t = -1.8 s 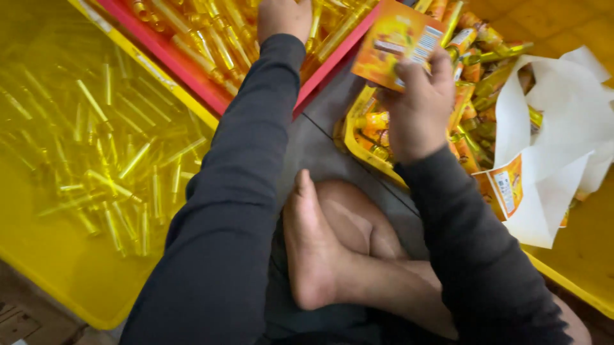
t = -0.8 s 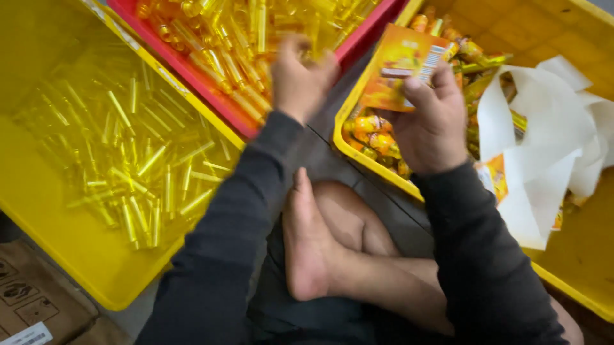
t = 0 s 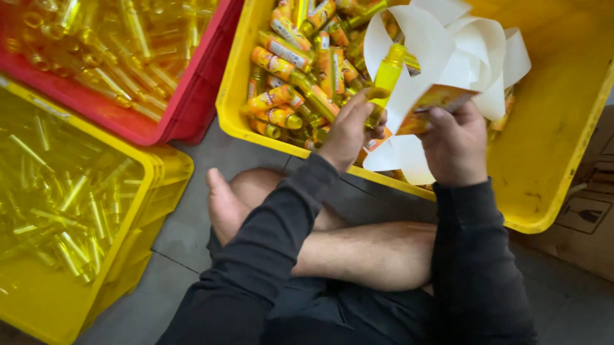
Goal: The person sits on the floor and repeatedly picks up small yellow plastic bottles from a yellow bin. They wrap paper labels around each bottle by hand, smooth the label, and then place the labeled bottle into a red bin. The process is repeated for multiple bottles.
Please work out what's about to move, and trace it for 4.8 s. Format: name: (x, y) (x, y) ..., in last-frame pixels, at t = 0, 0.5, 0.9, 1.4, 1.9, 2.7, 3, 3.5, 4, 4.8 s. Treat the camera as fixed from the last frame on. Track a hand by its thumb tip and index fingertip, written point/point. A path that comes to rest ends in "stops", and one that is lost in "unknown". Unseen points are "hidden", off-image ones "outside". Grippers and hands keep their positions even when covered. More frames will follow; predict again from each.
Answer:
orange paper label: (434, 107) (428, 100) (424, 98) (420, 100) (408, 100) (404, 101) (402, 98) (389, 97) (379, 101) (385, 96)
small yellow plastic bottle: (386, 81) (392, 78) (376, 72) (383, 81) (384, 80) (386, 84) (387, 84) (375, 88) (364, 91) (384, 88)
left hand: (371, 106)/(387, 93) (383, 101)/(389, 73) (381, 91)/(385, 71) (372, 90)/(385, 71) (369, 91)/(382, 73) (369, 94)/(388, 76) (392, 107)/(400, 82) (381, 113)/(384, 77) (363, 68)/(375, 69) (389, 111)/(385, 81)
right hand: (434, 113)/(441, 97) (431, 100)/(430, 89) (426, 99)/(427, 90) (422, 98)/(423, 90) (408, 101)/(411, 91) (403, 101)/(406, 93) (410, 96)/(404, 90) (408, 80)/(394, 89) (397, 80)/(380, 92) (406, 79)/(388, 87)

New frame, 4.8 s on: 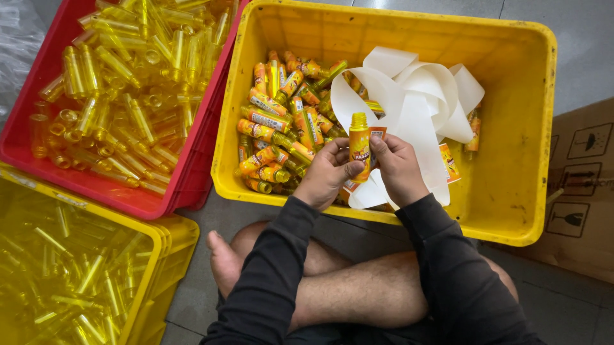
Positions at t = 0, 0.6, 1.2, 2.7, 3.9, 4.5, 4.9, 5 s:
white label backing strip: (413, 108) (413, 108) (413, 108) (412, 108) (402, 118) (423, 116) stops
orange paper label: hidden hidden hidden (362, 140) (372, 185) (328, 158) (193, 160) (173, 160)
left hand: (365, 165)/(359, 142) (362, 160)/(358, 142) (358, 156)/(355, 141) (356, 169)/(341, 134) (358, 179)/(367, 169) (317, 156)/(311, 135) (193, 169)/(176, 146) (160, 167)/(151, 147)
right hand: (377, 137)/(365, 146) (376, 136)/(365, 144) (356, 148)/(359, 145) (379, 150)/(388, 125) (375, 166)/(371, 164) (342, 181)/(366, 142) (229, 160)/(232, 163) (205, 157)/(206, 159)

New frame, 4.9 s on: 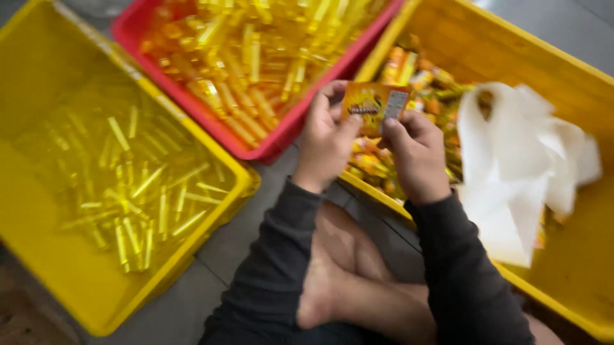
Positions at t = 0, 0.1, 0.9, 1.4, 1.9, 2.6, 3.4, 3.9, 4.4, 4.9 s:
orange paper label: (374, 108) (341, 98) (405, 126) (556, 183) (519, 184) (491, 189) (488, 186) (488, 184) (494, 183) (488, 181)
small yellow plastic bottle: hidden hidden (268, 49) (439, 140) (460, 152) (475, 164) (483, 162) (483, 163) (485, 164) (478, 167)
left hand: (356, 116)/(346, 85) (307, 97)/(304, 72) (287, 67)/(266, 56) (444, 163)/(445, 138) (451, 165)/(461, 139) (475, 162)/(470, 143) (492, 160)/(482, 143) (486, 163)/(483, 144) (490, 164)/(485, 145) (468, 166)/(482, 148)
right hand: (387, 124)/(385, 127) (358, 108)/(356, 110) (412, 144)/(426, 147) (548, 199)/(561, 195) (515, 189)/(522, 181) (498, 190)/(496, 186) (496, 185)/(490, 180) (495, 184)/(490, 181) (494, 183)/(488, 182) (509, 176)/(495, 183)

